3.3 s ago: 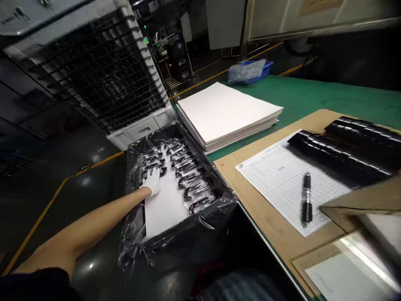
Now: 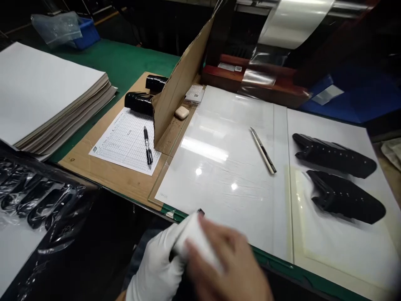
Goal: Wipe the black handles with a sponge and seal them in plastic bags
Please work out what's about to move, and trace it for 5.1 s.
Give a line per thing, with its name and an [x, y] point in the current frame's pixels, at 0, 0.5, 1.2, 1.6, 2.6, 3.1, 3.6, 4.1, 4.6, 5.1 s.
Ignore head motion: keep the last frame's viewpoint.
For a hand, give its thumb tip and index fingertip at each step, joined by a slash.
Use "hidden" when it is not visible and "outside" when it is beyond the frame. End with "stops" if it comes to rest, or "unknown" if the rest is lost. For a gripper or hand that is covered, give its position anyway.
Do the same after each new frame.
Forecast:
black curved handle: [185, 232] [190, 220] [182, 230] [179, 221] [194, 213] [188, 210] [182, 206] [190, 236] [189, 236] [202, 230]
white sponge: [197, 240] [188, 245] [205, 210] [202, 200] [232, 203] [222, 205] [211, 207] [208, 219] [210, 217] [244, 240]
left hand: [191, 239]/[194, 217] [186, 234]/[191, 213] [186, 233]/[189, 211] [166, 205]/[185, 200] [185, 203]/[191, 199] unknown
right hand: [187, 261]/[182, 238] [204, 234]/[191, 222] [213, 220]/[202, 204] [203, 226]/[184, 211] [226, 222]/[221, 200] unknown

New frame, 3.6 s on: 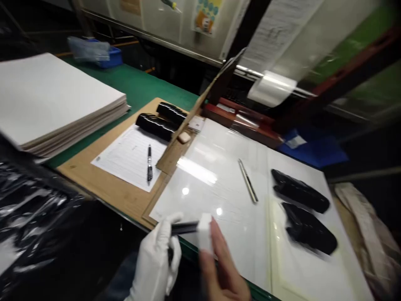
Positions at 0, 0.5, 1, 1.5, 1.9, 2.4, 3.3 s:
black curved handle: [182, 228] [186, 261] [185, 262] [199, 255] [187, 252] [173, 249] [170, 244]
white sponge: [205, 233] [200, 245] [199, 244] [228, 269] [185, 260] [195, 236] [192, 167]
left hand: [177, 214]/[189, 219] [197, 238]/[195, 274] [193, 248]/[192, 273] [202, 251]/[208, 279] unknown
right hand: [209, 251]/[213, 226] [214, 254]/[203, 233] [216, 256]/[207, 232] [248, 250]/[226, 229] [197, 276]/[189, 256] [194, 257]/[183, 237] [195, 178]/[196, 165]

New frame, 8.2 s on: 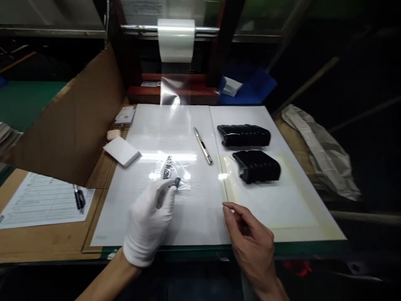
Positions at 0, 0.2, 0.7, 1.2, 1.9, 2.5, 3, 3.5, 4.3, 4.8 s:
black curved handle: hidden hidden [198, 236] [85, 253] [134, 252] [129, 273] [126, 288] [134, 269] [125, 267] [139, 253]
white sponge: [122, 151] [122, 151] [122, 151] [122, 151] [155, 230] [130, 296] [144, 260] [157, 232] [148, 238] [166, 225]
left hand: [175, 186]/[174, 179] [245, 188]/[232, 177] [183, 232]/[191, 259] [76, 264]/[97, 240] [143, 242]/[152, 250] unknown
right hand: [226, 211]/[223, 206] [242, 221]/[239, 215] [238, 230]/[218, 221] [107, 196]/[125, 178] [146, 269]/[124, 246] [140, 286]/[123, 275] [143, 274]/[126, 265] [148, 261]/[133, 248] [150, 260]/[123, 254] [160, 254]/[143, 235]

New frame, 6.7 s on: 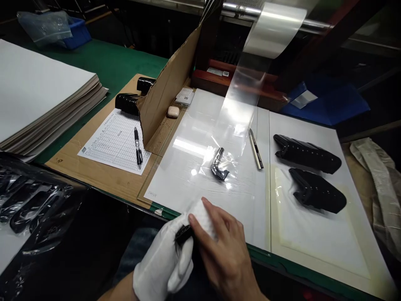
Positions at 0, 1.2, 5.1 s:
black curved handle: [184, 234] hidden [256, 235]
white sponge: [200, 217] [201, 244] [189, 142]
left hand: [190, 211]/[200, 245] [220, 253]/[214, 237] [281, 219]/[295, 238]
right hand: [212, 227]/[197, 210] [214, 271]/[209, 232] [291, 280]/[300, 278]

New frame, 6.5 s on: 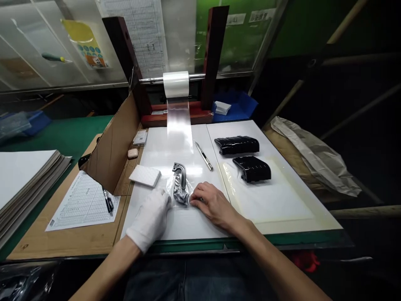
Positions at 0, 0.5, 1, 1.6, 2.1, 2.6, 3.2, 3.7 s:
silver utility knife: [204, 156] [204, 156] [199, 152] [205, 149] [184, 143] [199, 142] [187, 151] [188, 153]
clear plastic bag sleeve: [180, 178] [183, 186] [183, 189] [181, 192] [183, 191] [183, 190] [179, 190] [177, 193]
left hand: [165, 200]/[167, 206] [177, 179]/[183, 175] [179, 175]/[180, 179] [185, 187]/[183, 164] [177, 152]/[176, 140] [176, 152]/[175, 144] [177, 158]/[176, 155] [170, 212]/[171, 217]
right hand: [191, 200]/[191, 203] [195, 181]/[193, 182] [198, 156]/[198, 154] [200, 148]/[201, 149] [181, 142]/[177, 145] [193, 144]/[194, 146] [191, 155]/[190, 156] [198, 202]/[189, 204]

